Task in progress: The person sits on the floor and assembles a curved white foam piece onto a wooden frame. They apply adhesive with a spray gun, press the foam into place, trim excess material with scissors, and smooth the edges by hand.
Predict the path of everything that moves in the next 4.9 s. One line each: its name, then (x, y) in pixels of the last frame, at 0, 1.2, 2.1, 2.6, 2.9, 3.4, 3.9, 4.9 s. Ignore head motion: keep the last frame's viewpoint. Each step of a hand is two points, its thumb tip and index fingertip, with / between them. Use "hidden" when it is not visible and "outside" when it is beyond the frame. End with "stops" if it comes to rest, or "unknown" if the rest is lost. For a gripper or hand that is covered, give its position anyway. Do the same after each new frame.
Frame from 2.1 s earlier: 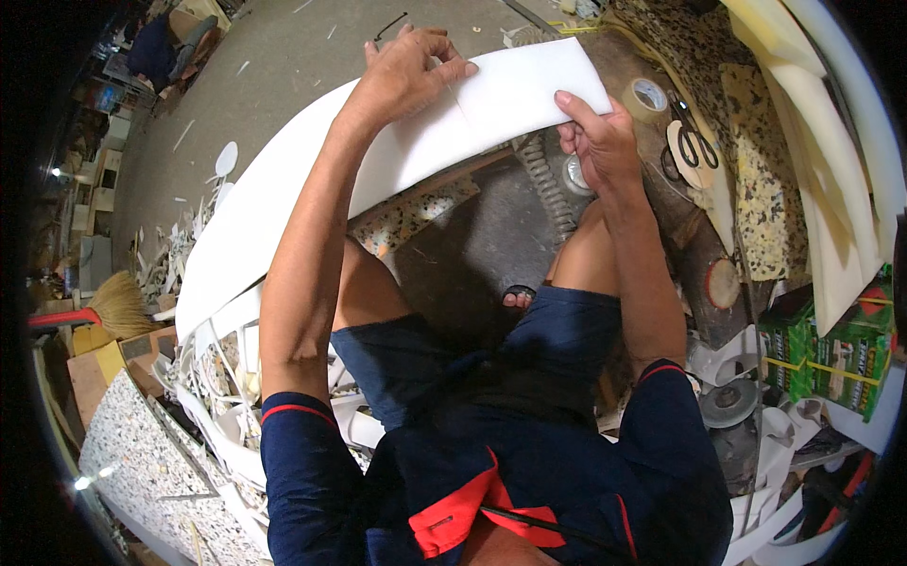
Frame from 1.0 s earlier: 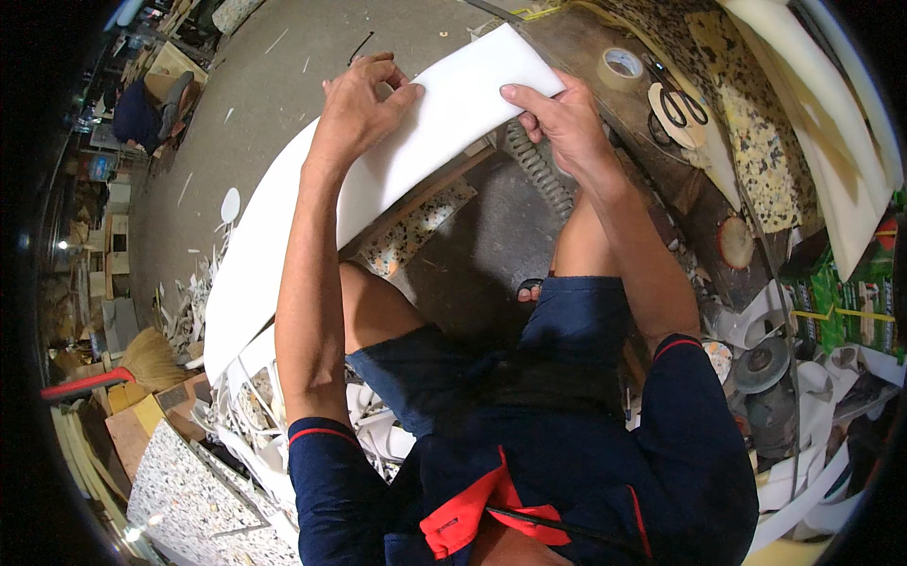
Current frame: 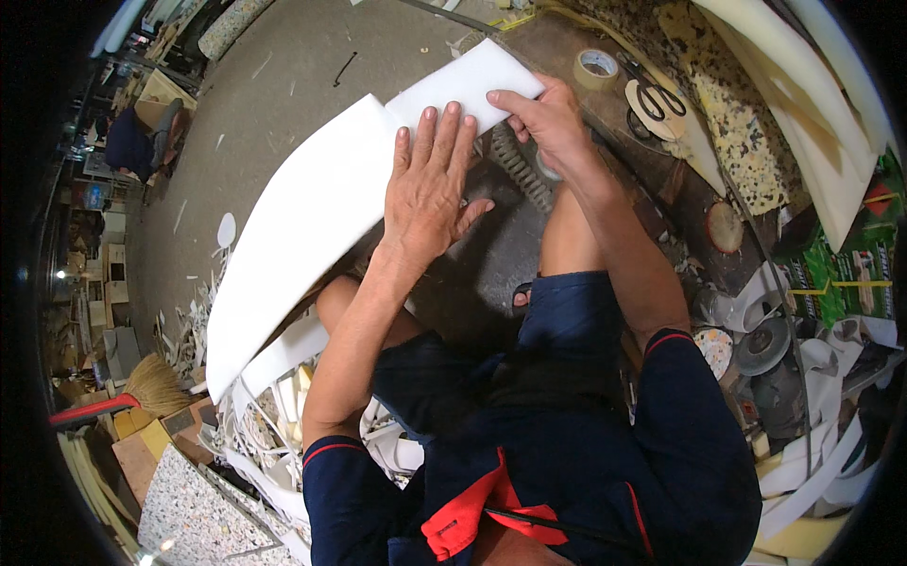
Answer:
wooden frame with white foam padding: (347, 191) (393, 168) stops
long knife with wooden handle: hidden hidden (567, 213) (558, 203) (527, 162) (533, 169) (523, 153) hidden
left hand: (489, 204)/(469, 118) (388, 38)/(382, 15) (479, 48)/(516, 51) (473, 46)/(500, 49) (474, 46)/(503, 50) (485, 46)/(503, 49) (484, 38)/(499, 40) (324, 433)/(325, 427)
right hand: (490, 95)/(492, 92) (618, 347)/(625, 329) (568, 235)/(573, 196) (562, 226)/(566, 190) (531, 184)/(534, 151) (544, 202)/(549, 168) (541, 198)/(547, 159) (637, 375)/(646, 357)

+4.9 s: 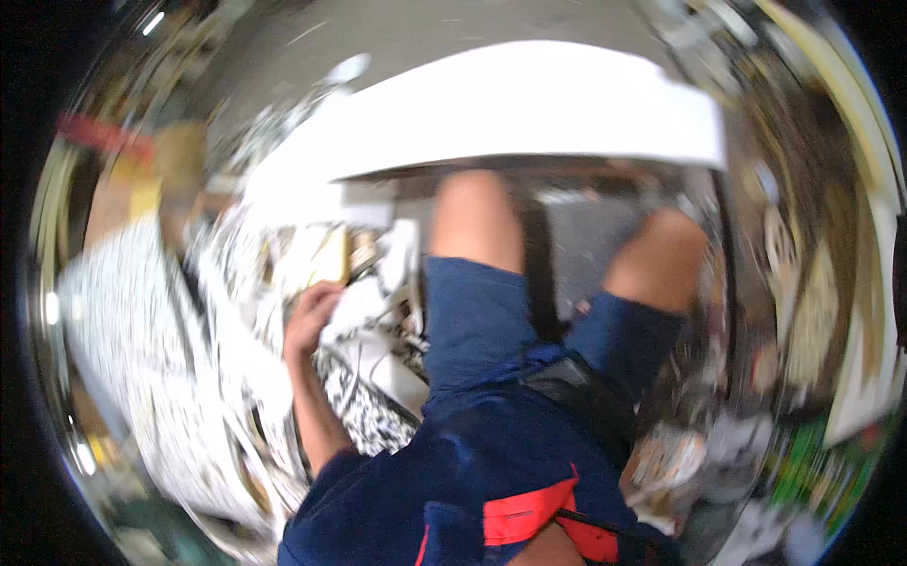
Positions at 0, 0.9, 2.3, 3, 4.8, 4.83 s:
wooden frame with white foam padding: (503, 120) (455, 121) (472, 99) (422, 48) (485, 104) (483, 101)
left hand: (332, 302)/(335, 297) (376, 166)/(404, 145) (453, 165)/(484, 139) (319, 111)/(342, 104) (564, 168)/(558, 145) (553, 167)/(544, 148)
right hand: (624, 435)/(640, 425) (492, 80)/(496, 25) (396, 52)/(418, 14) outside (746, 262)/(752, 278) (737, 272)/(745, 282)

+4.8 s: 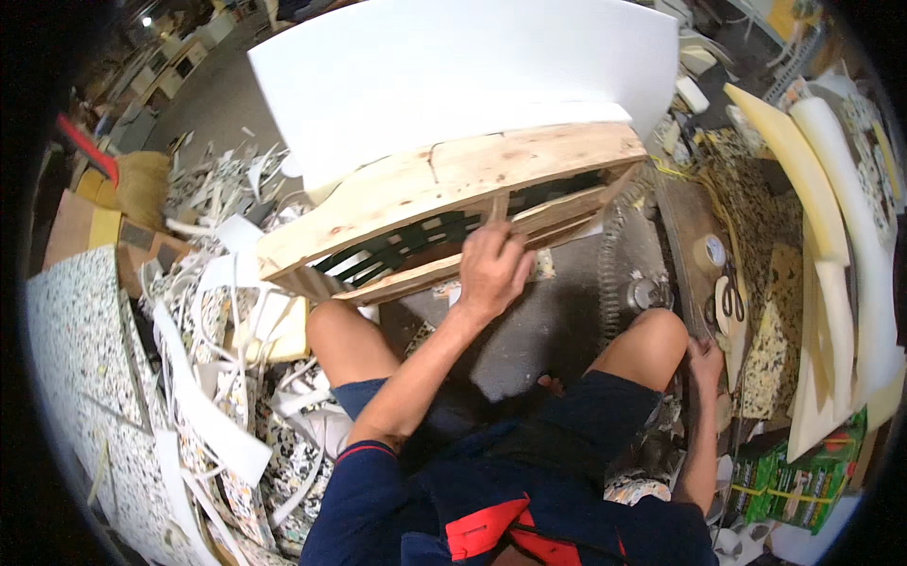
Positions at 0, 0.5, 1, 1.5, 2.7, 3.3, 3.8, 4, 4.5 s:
wooden frame with white foam padding: (461, 181) (441, 191) (425, 219) (425, 219) (425, 219) (443, 241) (444, 245) stops
metal spray gun with coiled hose: (646, 294) (646, 294) (646, 294) (673, 235) (445, 311) (505, 330) (515, 337) (526, 334) (540, 328)
left hand: (526, 252)/(520, 235) (375, 260)/(365, 267) (262, 291)/(245, 278) (251, 179)/(284, 171) (234, 224)/(274, 196) (349, 204)/(352, 198) (353, 234)/(360, 224) (363, 236)/(363, 226) (368, 238)/(365, 231)
right hand: (688, 332)/(695, 339) (649, 329)/(665, 322) (675, 291)/(687, 294) (730, 237)/(720, 218) (372, 321)/(406, 323) (483, 333)/(497, 338) (511, 353)/(511, 352) (533, 355)/(528, 347) (554, 345)/(546, 350)

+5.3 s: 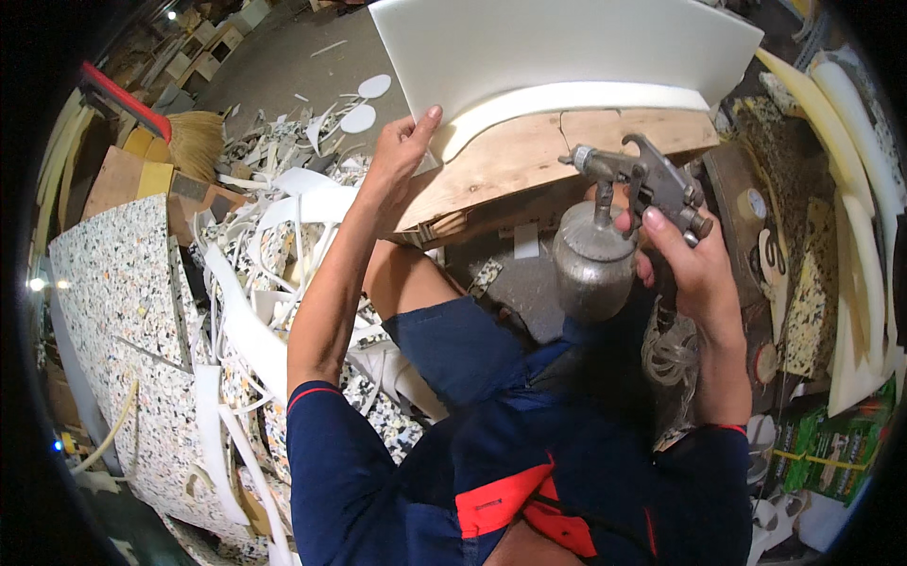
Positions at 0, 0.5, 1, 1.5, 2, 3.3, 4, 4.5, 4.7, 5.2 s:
wooden frame with white foam padding: (539, 149) (536, 143) (536, 147) (538, 140) (540, 145) (545, 139) (543, 144) (543, 136) (534, 137) (521, 134)
metal spray gun with coiled hose: (609, 226) (599, 216) (577, 228) (576, 225) (577, 230) (580, 225) (589, 223) (584, 229) (574, 224) (536, 222)
left hand: (439, 108)/(439, 133) (403, 83)/(419, 131) (432, 123)/(416, 138) (481, 186)/(453, 133) (480, 199)/(457, 145) (479, 154)/(458, 113) (504, 161)/(502, 117) (489, 175)/(466, 132) (490, 179)/(464, 140) (425, 269)/(397, 259)
right hand: (647, 206)/(628, 216) (632, 211)/(612, 212) (608, 221)/(589, 219) (608, 222)/(587, 210) (610, 219)/(589, 216) (612, 218)/(593, 222) (629, 215)/(607, 204) (623, 217)/(604, 207) (614, 215)/(596, 205) (570, 217)/(551, 222)

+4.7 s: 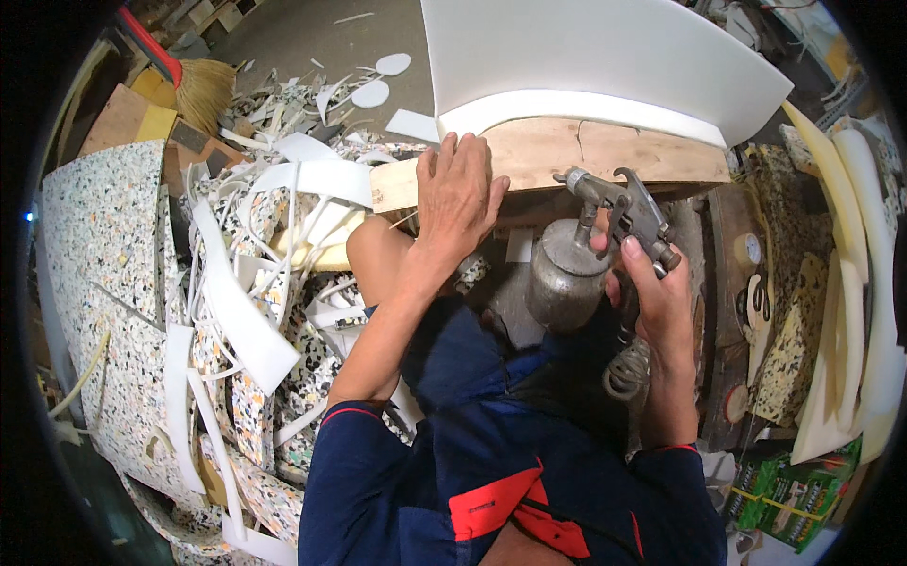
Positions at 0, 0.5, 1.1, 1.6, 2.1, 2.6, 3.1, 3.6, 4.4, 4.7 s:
wooden frame with white foam padding: (560, 149) (549, 145) (539, 143) (537, 139) (550, 142) (576, 141) (576, 140) (565, 141) (538, 137) (526, 135)
metal spray gun with coiled hose: (581, 243) (548, 237) (537, 227) (605, 205) (649, 210) (715, 210) (745, 233) (730, 236) (598, 233) (529, 228)
left hand: (501, 180)/(483, 136) (420, 261)/(392, 246) (401, 224)/(375, 206) (401, 217)/(377, 201) (392, 218)/(371, 211) (386, 216)/(365, 213) (390, 215)/(360, 205) (396, 219)/(379, 213) (405, 227)/(387, 212) (409, 230)/(394, 216)
right hand: (623, 242)/(606, 228) (584, 239)/(562, 239) (562, 217)/(558, 223) (636, 184)/(630, 212) (690, 187)/(675, 196) (752, 182)/(740, 201) (764, 194)/(759, 219) (766, 202)/(750, 225) (640, 198)/(620, 220) (560, 191)/(554, 216)

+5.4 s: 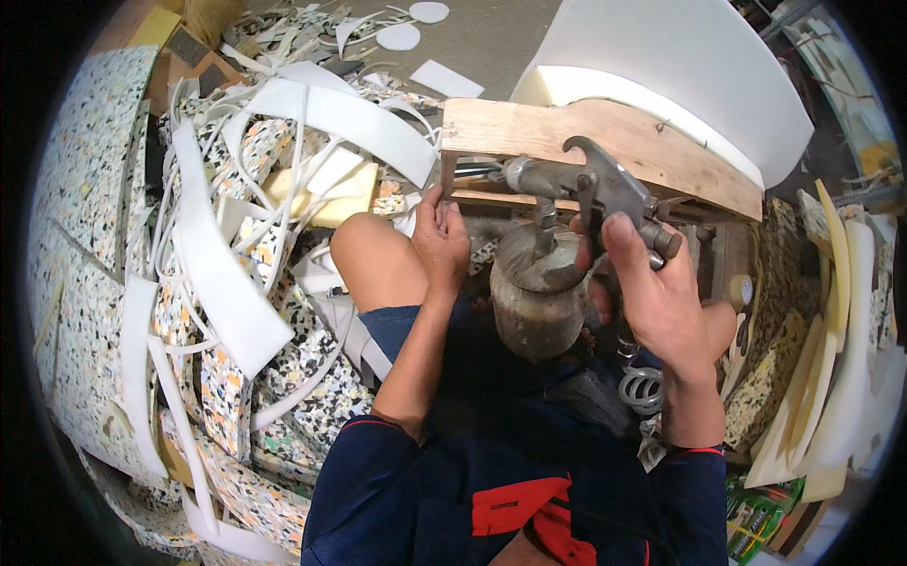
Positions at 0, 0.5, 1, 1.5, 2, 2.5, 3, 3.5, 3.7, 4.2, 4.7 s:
wooden frame with white foam padding: (616, 141) (613, 144) (597, 154) (596, 148) (588, 145) (589, 148) (602, 134) (627, 171) stops
metal spray gun with coiled hose: (553, 255) (601, 262) (758, 287) (783, 287) (802, 321) (801, 369) (717, 433) (663, 441) (658, 439) stops
left hand: (452, 206)/(439, 187) (449, 207)/(436, 188) (436, 202)/(417, 186) (444, 198)/(408, 177) (469, 199)/(406, 181) (467, 193)/(420, 182) (422, 191)/(420, 191) (524, 234)/(533, 237) (595, 241)/(587, 250) (623, 238)/(603, 261) (608, 247)/(622, 242)
right hand: (611, 212)/(587, 242) (669, 224)/(632, 244) (773, 262)/(747, 274) (793, 252)/(776, 273) (828, 292)/(807, 294) (844, 367)/(818, 340) (676, 418)/(680, 418) (633, 431)/(637, 444) (627, 427)/(636, 440) (593, 433)/(600, 441) (725, 378)/(731, 365)

